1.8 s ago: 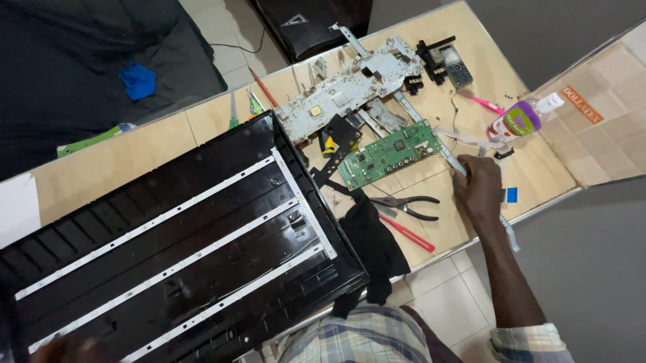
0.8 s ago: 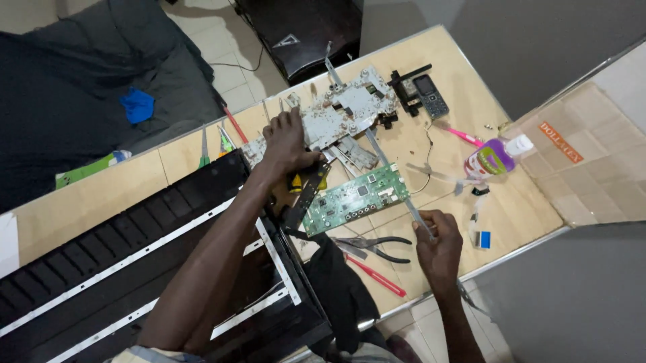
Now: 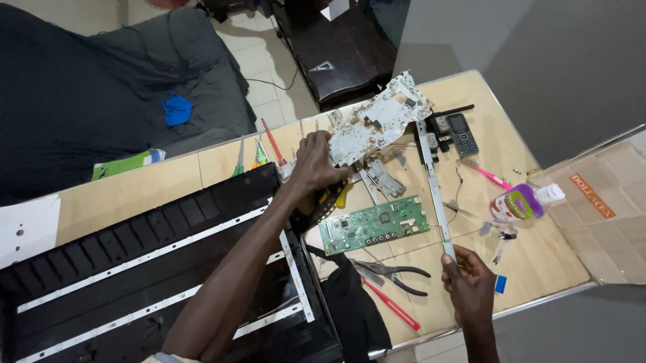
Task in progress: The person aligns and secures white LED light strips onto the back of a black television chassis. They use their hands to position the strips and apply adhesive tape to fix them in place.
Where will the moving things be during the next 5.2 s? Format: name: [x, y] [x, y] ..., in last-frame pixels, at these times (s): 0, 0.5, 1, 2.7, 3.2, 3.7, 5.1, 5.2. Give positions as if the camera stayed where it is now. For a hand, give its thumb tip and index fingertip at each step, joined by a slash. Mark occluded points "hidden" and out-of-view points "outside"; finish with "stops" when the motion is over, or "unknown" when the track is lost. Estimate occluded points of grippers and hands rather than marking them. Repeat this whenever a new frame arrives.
long grey metal rail: [439, 210] [446, 223] [445, 226] [144, 316] outside [161, 335] [131, 354] [126, 358]
worn grey-white metal plate: [361, 135] [358, 148] [359, 156] [273, 199] stops
left hand: [351, 172]/[332, 139] [351, 179]/[337, 149] [351, 186]/[340, 156] outside/[42, 254] outside outside outside outside
right hand: [445, 257]/[448, 248] [455, 266]/[432, 256] [453, 272]/[432, 270] unknown

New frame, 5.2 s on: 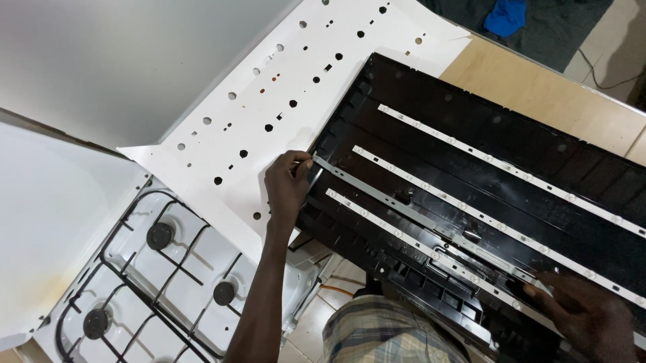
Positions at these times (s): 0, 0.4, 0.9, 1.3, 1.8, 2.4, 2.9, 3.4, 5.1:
long grey metal rail: [466, 245] [468, 243] [467, 240] [456, 233] [463, 239] [459, 237] [466, 239] [465, 234] [480, 251]
left hand: [309, 164]/[311, 159] [308, 165]/[312, 155] [309, 162]/[313, 155] [302, 167]/[302, 153] [303, 162]/[307, 151] [300, 163]/[306, 150] [305, 162]/[305, 151] [298, 159]/[298, 151] [314, 170]/[310, 155]
right hand: [530, 293]/[536, 276] [537, 287]/[542, 276] [534, 283]/[539, 271] [518, 281]/[518, 261] outside outside outside outside outside

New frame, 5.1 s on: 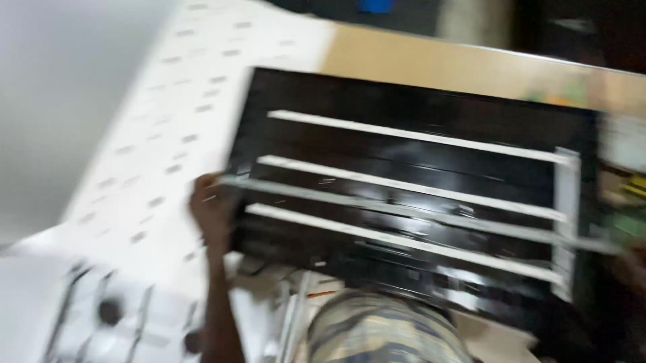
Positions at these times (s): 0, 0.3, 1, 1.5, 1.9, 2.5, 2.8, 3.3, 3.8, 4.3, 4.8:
long grey metal rail: [404, 211] [393, 216] [401, 220] [371, 219] [373, 222] [368, 214] [365, 215] [370, 213] [368, 217] [375, 217] [375, 219]
left hand: [229, 191]/[221, 178] [215, 177]/[217, 176] [221, 184]/[221, 172] [217, 182]/[209, 179] [214, 185]/[209, 180] [211, 185]/[205, 179] [207, 186]/[203, 182] [212, 185]/[202, 177] [219, 186]/[206, 177] [227, 186]/[210, 179] [228, 189]/[213, 176]

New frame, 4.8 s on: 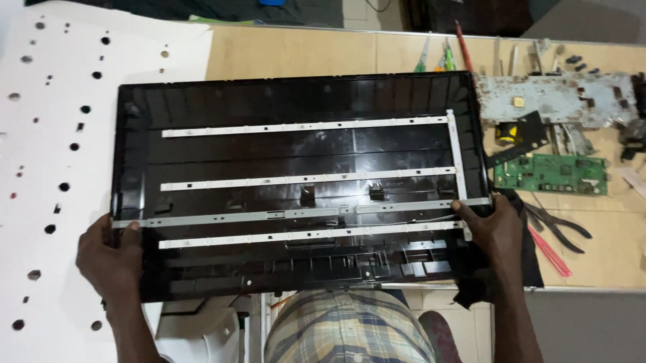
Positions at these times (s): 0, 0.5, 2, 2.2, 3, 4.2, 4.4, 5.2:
left hand: [132, 225]/[107, 216] [203, 228]/[188, 213] [267, 217]/[266, 204] [262, 214]/[266, 206] [264, 218]/[268, 208] [99, 254]/[104, 239] [109, 240]/[98, 227] [105, 231]/[101, 228]
right hand: [455, 203]/[478, 210] [416, 134]/[445, 97] [354, 212]/[349, 201] [359, 213]/[352, 202] [357, 212]/[354, 203] [358, 210]/[351, 201] [360, 216]/[352, 204] [359, 218]/[351, 206]

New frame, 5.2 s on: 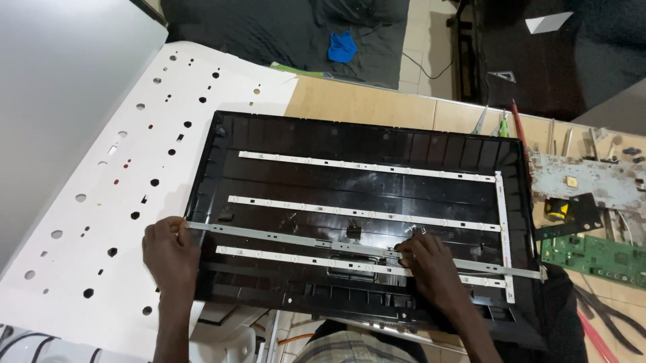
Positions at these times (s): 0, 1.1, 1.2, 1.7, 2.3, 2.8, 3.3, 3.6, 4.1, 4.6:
left hand: [183, 226]/[180, 223] [204, 222]/[188, 211] [225, 219]/[215, 205] [363, 196]/[357, 174] [370, 192]/[372, 175] [397, 171]/[428, 160] [392, 170]/[423, 154] [387, 175]/[414, 160] stops
right hand: [404, 263]/[398, 250] [421, 246]/[418, 229] [431, 233]/[430, 218] [470, 195]/[462, 191] [481, 194]/[468, 189] [535, 195]/[494, 177] [517, 191]/[477, 173] [493, 192]/[460, 177] stops

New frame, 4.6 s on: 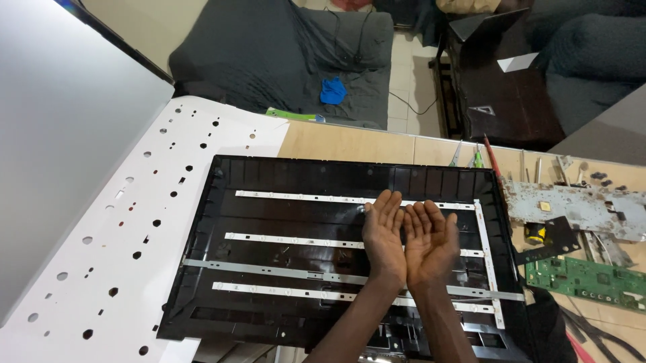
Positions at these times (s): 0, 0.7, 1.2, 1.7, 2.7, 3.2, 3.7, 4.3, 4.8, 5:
small piece of tape: hidden hidden hidden hidden hidden hidden hidden [183, 259] [238, 220] [292, 197]
left hand: [365, 205]/[387, 191] [392, 188]/[418, 178] [398, 215]/[419, 204] [393, 206]/[415, 198] [434, 314]/[444, 307] [448, 307]/[448, 309] [282, 260]/[283, 247] [184, 257]/[177, 260] [230, 224]/[228, 215] [280, 196]/[280, 186]
right hand: [457, 216]/[429, 204] [492, 207]/[462, 192] [481, 232]/[458, 219] [480, 230]/[462, 217] [564, 324]/[554, 313] [544, 310]/[539, 304] [389, 275]/[388, 269] [237, 269]/[239, 259] [254, 217]/[253, 206] [297, 194]/[299, 192]

